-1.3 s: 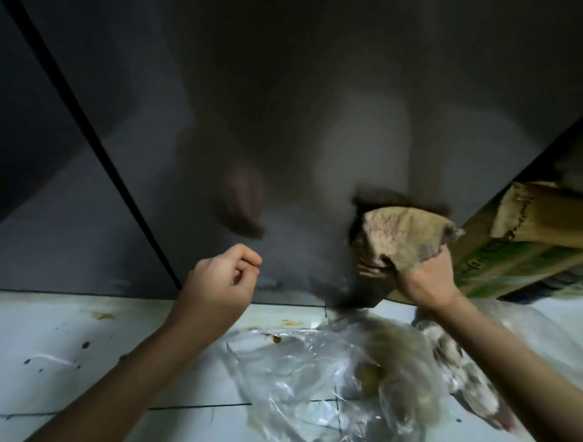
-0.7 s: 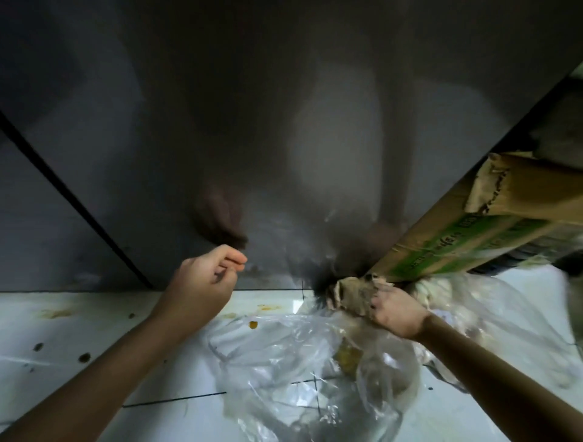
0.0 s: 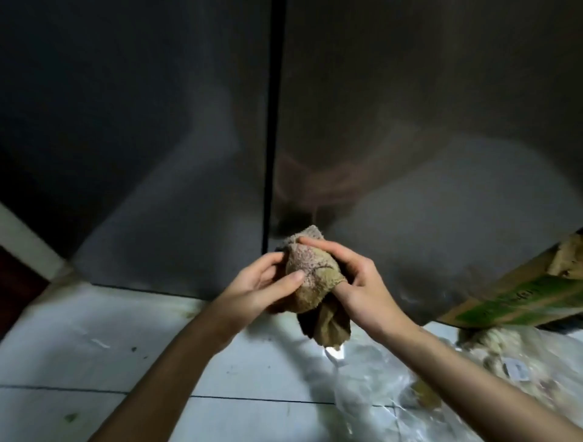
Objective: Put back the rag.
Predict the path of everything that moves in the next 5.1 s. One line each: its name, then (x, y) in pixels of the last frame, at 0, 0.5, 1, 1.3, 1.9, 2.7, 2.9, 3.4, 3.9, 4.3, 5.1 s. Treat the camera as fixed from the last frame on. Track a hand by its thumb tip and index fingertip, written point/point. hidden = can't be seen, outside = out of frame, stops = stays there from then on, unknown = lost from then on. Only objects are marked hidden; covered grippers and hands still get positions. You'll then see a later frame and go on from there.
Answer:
brown patterned rag: (316, 283) (25, 119) hidden hidden hidden hidden hidden hidden hidden hidden hidden
left hand: (311, 283)/(303, 262) outside/(77, 200) unknown
right hand: (320, 278)/(300, 242) outside unknown

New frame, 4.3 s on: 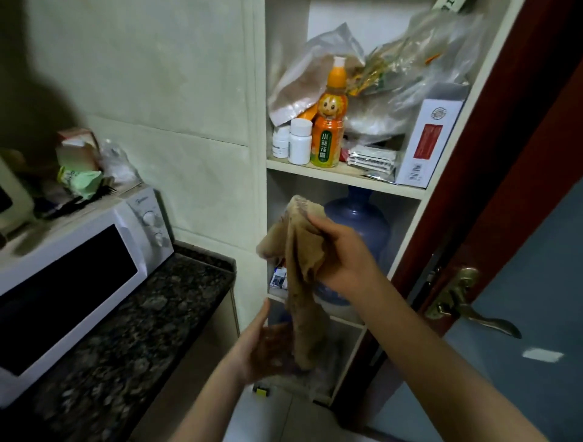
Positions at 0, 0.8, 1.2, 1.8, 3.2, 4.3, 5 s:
brown patterned rag: (301, 264) (282, 242) (242, 285) (210, 253) (224, 222) (232, 259) (185, 300)
left hand: (271, 301)/(297, 332) (215, 231)/(227, 230) (198, 254)/(228, 261) (151, 239)/(165, 243) (147, 194)/(139, 199) (172, 256)/(173, 222) (186, 278)/(197, 247)
right hand: (304, 214)/(288, 217) (334, 229)/(326, 214) (299, 261)/(277, 266) (272, 225)/(269, 225) (314, 182)/(330, 187) (295, 249)/(298, 201) (175, 267)/(171, 229)

